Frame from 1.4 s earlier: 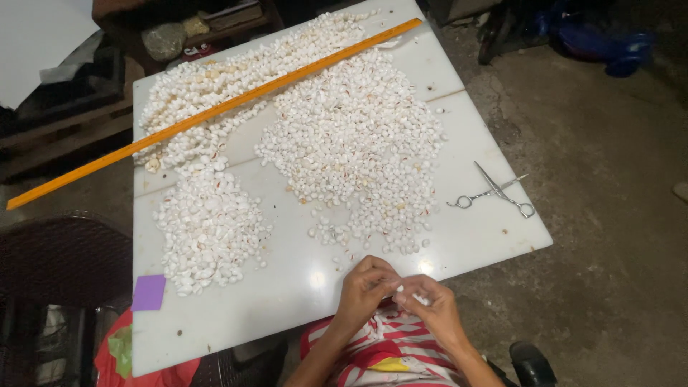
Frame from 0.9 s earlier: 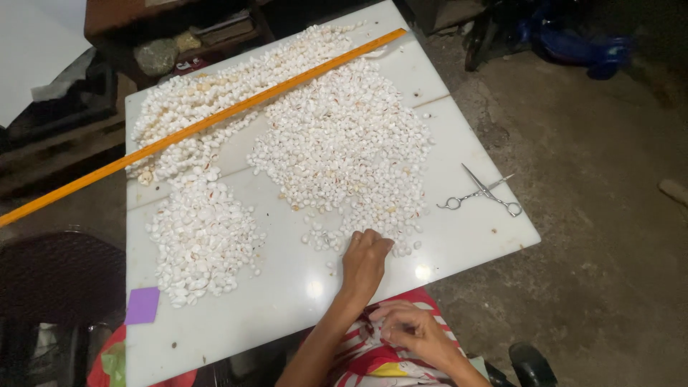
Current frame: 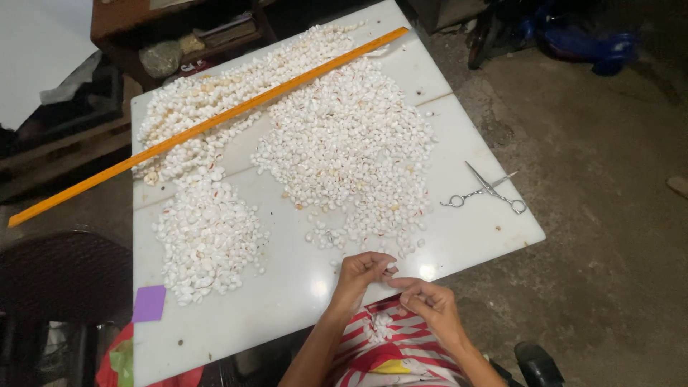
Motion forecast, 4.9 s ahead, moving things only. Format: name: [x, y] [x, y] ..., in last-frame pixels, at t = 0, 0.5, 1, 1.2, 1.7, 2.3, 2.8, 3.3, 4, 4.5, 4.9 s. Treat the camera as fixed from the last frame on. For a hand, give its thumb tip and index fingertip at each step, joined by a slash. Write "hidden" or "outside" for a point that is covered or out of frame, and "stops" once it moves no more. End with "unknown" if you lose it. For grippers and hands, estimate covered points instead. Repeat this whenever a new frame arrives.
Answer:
small white shell: [391, 266] [392, 269] [391, 271] [390, 277] [384, 275] [393, 294] hidden hidden hidden hidden hidden
small white shell: hidden hidden hidden hidden hidden hidden hidden [386, 257] [389, 268] [392, 273] [398, 293]
left hand: [387, 262]/[394, 260] [388, 265]/[394, 264] [387, 266]/[393, 263] [386, 271]/[394, 264] [380, 272]/[383, 264] [388, 287]/[391, 287] [373, 249]/[383, 247] [387, 261]/[387, 251] [389, 271]/[389, 256] [393, 276]/[394, 262] [395, 284]/[397, 286]
right hand: [402, 297]/[400, 304] [404, 296]/[402, 307] [401, 294]/[398, 302] [399, 291]/[392, 292] [399, 295]/[394, 300] [393, 297]/[391, 296] [401, 299]/[399, 302] [403, 292]/[398, 296] [400, 289]/[395, 290] stops

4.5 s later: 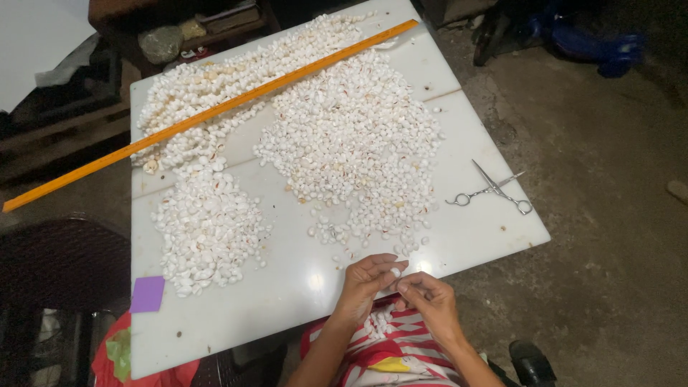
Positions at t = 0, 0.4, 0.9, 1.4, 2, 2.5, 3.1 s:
small white shell: [396, 272] [401, 292] hidden hidden hidden hidden hidden
small white shell: hidden hidden hidden [397, 259] [240, 237] hidden hidden
left hand: [396, 275]/[398, 261] [399, 283]/[400, 285] [400, 252]/[394, 247] [399, 267]/[399, 251] [241, 245]/[237, 234] [389, 240]/[397, 237] [399, 246]/[397, 238]
right hand: [401, 286]/[398, 289] [409, 286]/[398, 287] [416, 292]/[413, 297] [408, 293]/[406, 295] [417, 289]/[413, 291] [436, 281]/[430, 281] [431, 279]/[428, 281]

